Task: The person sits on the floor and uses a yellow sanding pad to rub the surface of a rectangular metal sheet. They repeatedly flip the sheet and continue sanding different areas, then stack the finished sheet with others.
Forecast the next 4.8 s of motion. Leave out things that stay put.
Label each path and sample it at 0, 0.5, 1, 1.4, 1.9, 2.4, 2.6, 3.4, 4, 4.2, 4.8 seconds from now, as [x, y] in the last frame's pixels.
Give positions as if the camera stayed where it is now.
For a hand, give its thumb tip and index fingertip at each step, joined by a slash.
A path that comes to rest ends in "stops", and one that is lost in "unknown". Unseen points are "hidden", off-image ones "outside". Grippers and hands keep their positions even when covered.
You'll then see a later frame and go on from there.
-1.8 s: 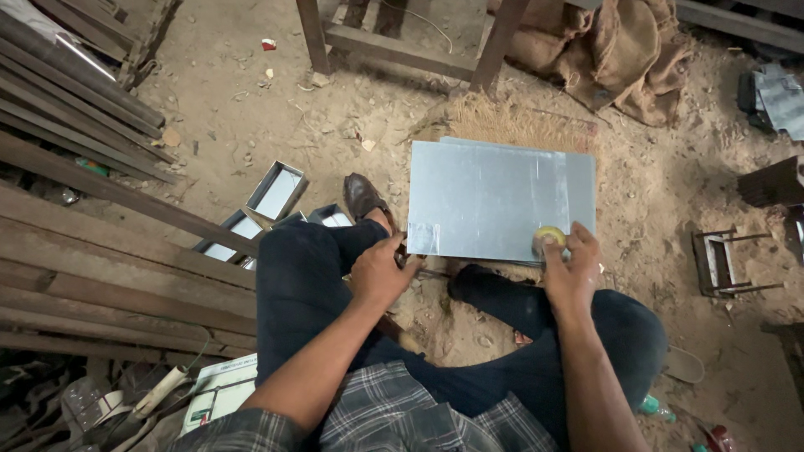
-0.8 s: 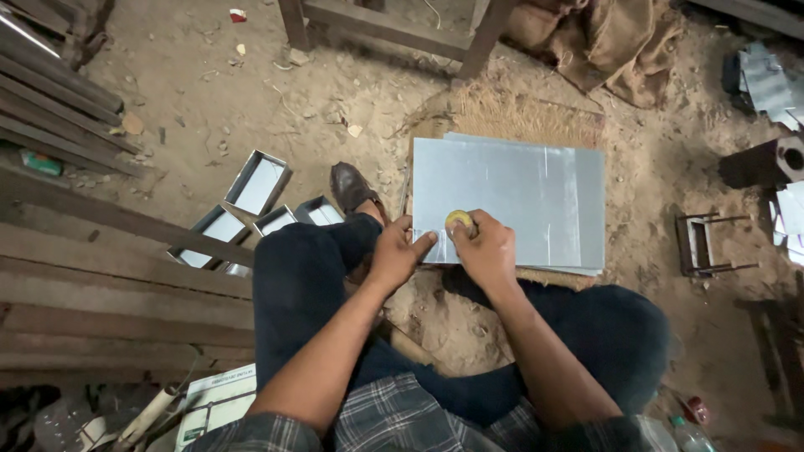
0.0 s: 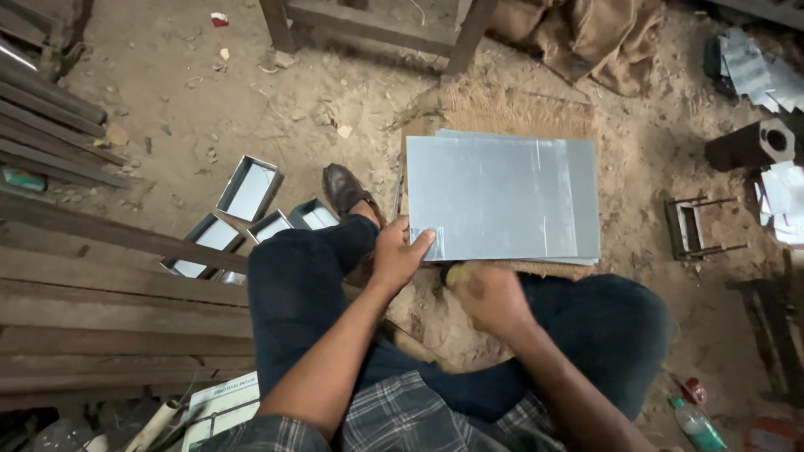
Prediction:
round yellow sanding pad: [457, 275] [456, 226] [451, 224] [453, 225] [449, 222] [470, 231] [455, 219] [426, 217] [413, 219] [421, 221] [420, 225]
right hand: [457, 274]/[467, 275] [448, 226]/[458, 212] [446, 224]/[450, 211] [449, 223]/[451, 210] [445, 220]/[451, 210] [468, 241]/[476, 220] [455, 222]/[461, 210] [426, 218]/[431, 216] [416, 224]/[419, 222] [424, 226]/[427, 221] [422, 231]/[420, 225]

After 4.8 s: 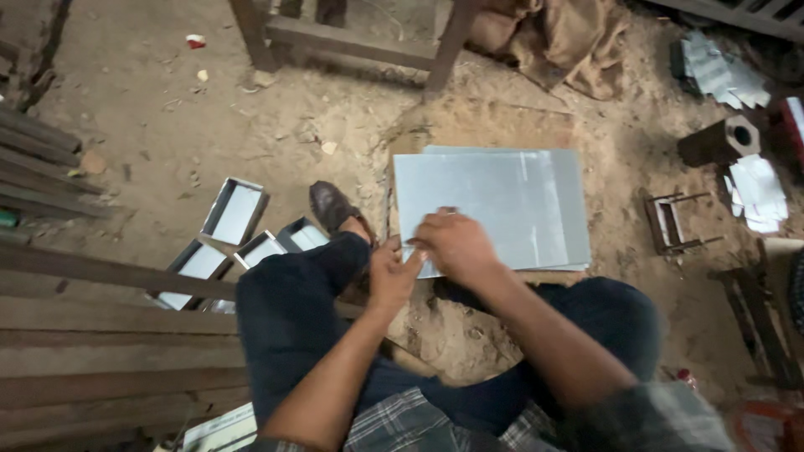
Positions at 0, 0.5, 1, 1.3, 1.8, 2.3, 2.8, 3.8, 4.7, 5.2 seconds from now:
large rectangular metal sheet: [480, 213] [479, 217] [480, 215] [479, 218] [489, 215] [489, 211] [498, 212] [510, 207] [490, 199] [476, 208]
round yellow sanding pad: [416, 241] [398, 243] [408, 240] [470, 234] [478, 255] [476, 261] [488, 294] [544, 240] [517, 232] [512, 224]
small metal piece: [418, 262] [419, 262] [420, 262] [421, 262] [423, 261] [416, 261] [419, 258] [483, 288] [407, 237] [409, 254]
left hand: [423, 252]/[419, 242] [424, 251]/[419, 244] [420, 251]/[418, 240] [422, 249]/[423, 241] [425, 250]/[424, 241] [418, 250]/[415, 243] [419, 249]/[415, 255] [488, 280]/[485, 276] [408, 237]/[401, 241] [411, 253]/[408, 258]
right hand: [418, 247]/[416, 242] [409, 248]/[409, 242] [408, 248]/[409, 240] [469, 241]/[466, 236] [474, 257]/[479, 254] [472, 265]/[477, 259] [487, 306]/[484, 293] [542, 240]/[538, 242] [517, 235]/[532, 216] [514, 226]/[525, 211]

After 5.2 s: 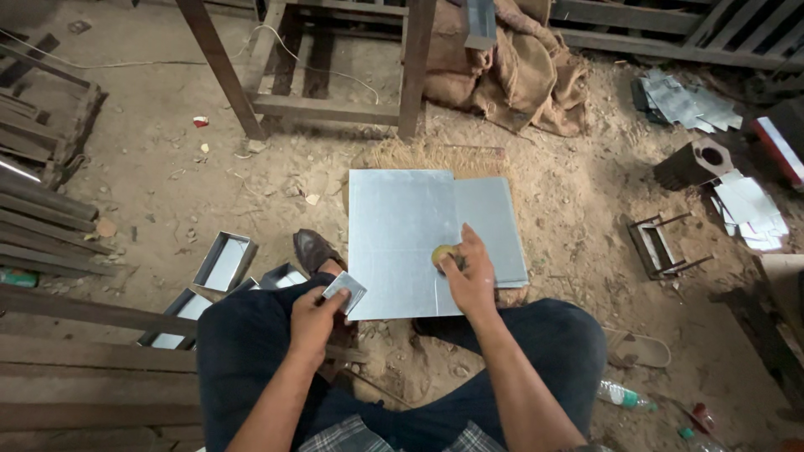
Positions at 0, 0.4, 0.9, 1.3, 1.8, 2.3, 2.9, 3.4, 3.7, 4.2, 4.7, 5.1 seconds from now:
large rectangular metal sheet: [404, 244] [401, 240] [399, 240] [400, 231] [400, 231] [400, 231] [398, 229] stops
round yellow sanding pad: [445, 256] [451, 274] [388, 356] [389, 336] [395, 344] [442, 303] [459, 264] [454, 264] [452, 266] stops
small metal piece: [344, 291] [342, 287] [345, 292] [348, 285] [351, 292] [361, 293] stops
left hand: [344, 291]/[345, 295] [350, 296]/[350, 294] [345, 298]/[349, 293] [349, 295]/[351, 290] [349, 297]/[348, 282] [351, 295]/[346, 294] [354, 291]/[350, 290] [370, 316]/[345, 291] [361, 308]/[348, 293] [362, 309]/[348, 298] [366, 314]/[348, 271] [366, 313]/[350, 277]
right hand: [446, 258]/[456, 243] [451, 281]/[445, 274] [391, 361]/[385, 345] [393, 343]/[389, 332] [397, 349]/[396, 338] [439, 310]/[432, 308] [460, 262]/[465, 247] [453, 263]/[457, 253] [452, 266]/[456, 257] stops

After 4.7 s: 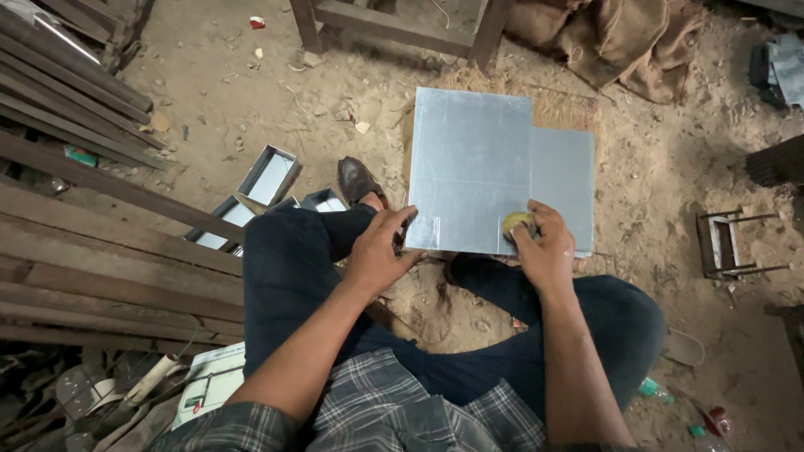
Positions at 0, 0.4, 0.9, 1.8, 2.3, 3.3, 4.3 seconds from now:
round yellow sanding pad: [518, 226] [517, 227] [517, 225] [518, 224] [519, 225] [463, 223] [447, 216]
left hand: [423, 254]/[412, 206] [422, 252]/[413, 212] [423, 253]/[414, 213] [419, 247]/[408, 218] [419, 245]/[407, 223] [421, 218]/[409, 205] [426, 226]/[415, 196]
right hand: [518, 225]/[525, 217] [517, 225]/[524, 220] [517, 226]/[523, 218] [517, 226]/[523, 220] [519, 223]/[527, 215] [459, 224]/[464, 223] [443, 218]/[455, 225]

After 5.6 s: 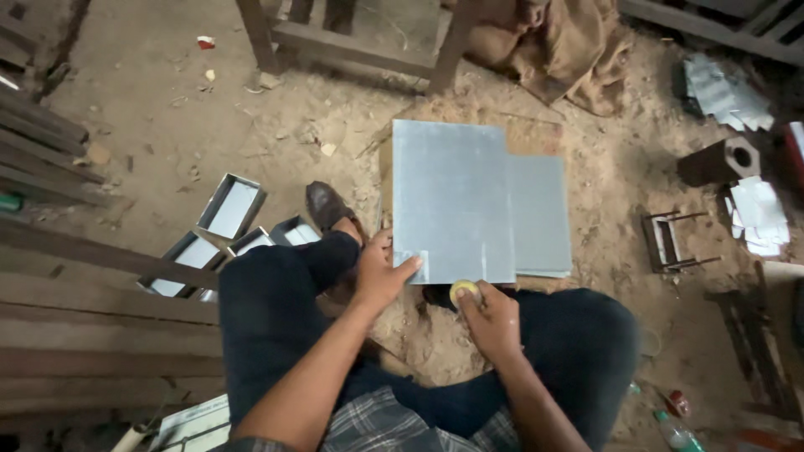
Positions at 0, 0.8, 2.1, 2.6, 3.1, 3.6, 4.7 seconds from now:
round yellow sanding pad: [465, 294] [438, 250] [446, 261] [435, 306] [436, 251] [441, 263] [438, 272]
right hand: [459, 293]/[464, 302] [431, 257]/[441, 235] [442, 269]/[447, 251] [436, 305]/[439, 284] [432, 259]/[437, 238] [442, 269]/[446, 249] [439, 277]/[441, 261]

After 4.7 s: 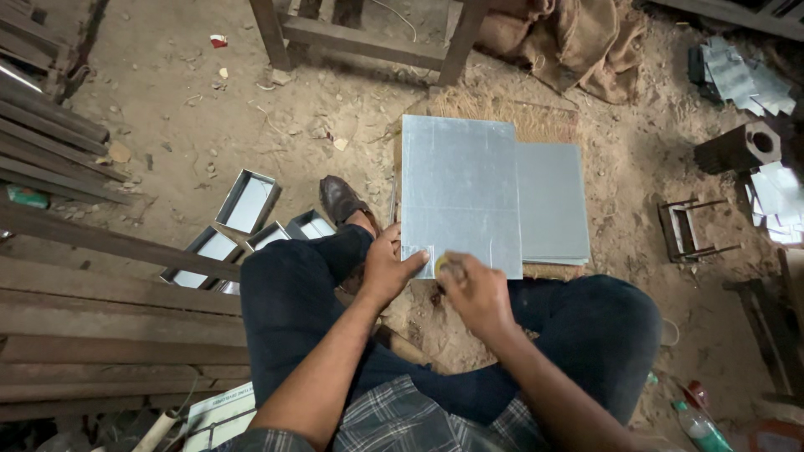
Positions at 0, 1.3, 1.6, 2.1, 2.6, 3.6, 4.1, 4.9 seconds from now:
large rectangular metal sheet: [461, 197] [442, 195] [438, 196] [451, 203] [448, 205] [437, 201] [438, 199] [449, 199]
round yellow sanding pad: [447, 267] [445, 281] [443, 282] [475, 274] [486, 271] [469, 269] [465, 268] [480, 263]
small metal piece: [418, 261] [402, 260] [398, 260] [412, 269] [407, 267] [398, 264] [399, 263] [409, 261]
left hand: [427, 255]/[419, 227] [413, 254]/[403, 225] [410, 253]/[400, 229] [415, 260]/[407, 235] [415, 260]/[406, 236] [406, 256]/[397, 235] [408, 255]/[400, 232] [418, 258]/[409, 230]
right hand: [448, 272]/[450, 256] [447, 283]/[449, 263] [445, 284]/[447, 264] [470, 277]/[481, 256] [487, 276]/[500, 258] [468, 274]/[477, 257] [465, 273]/[473, 257] [483, 268]/[490, 260]

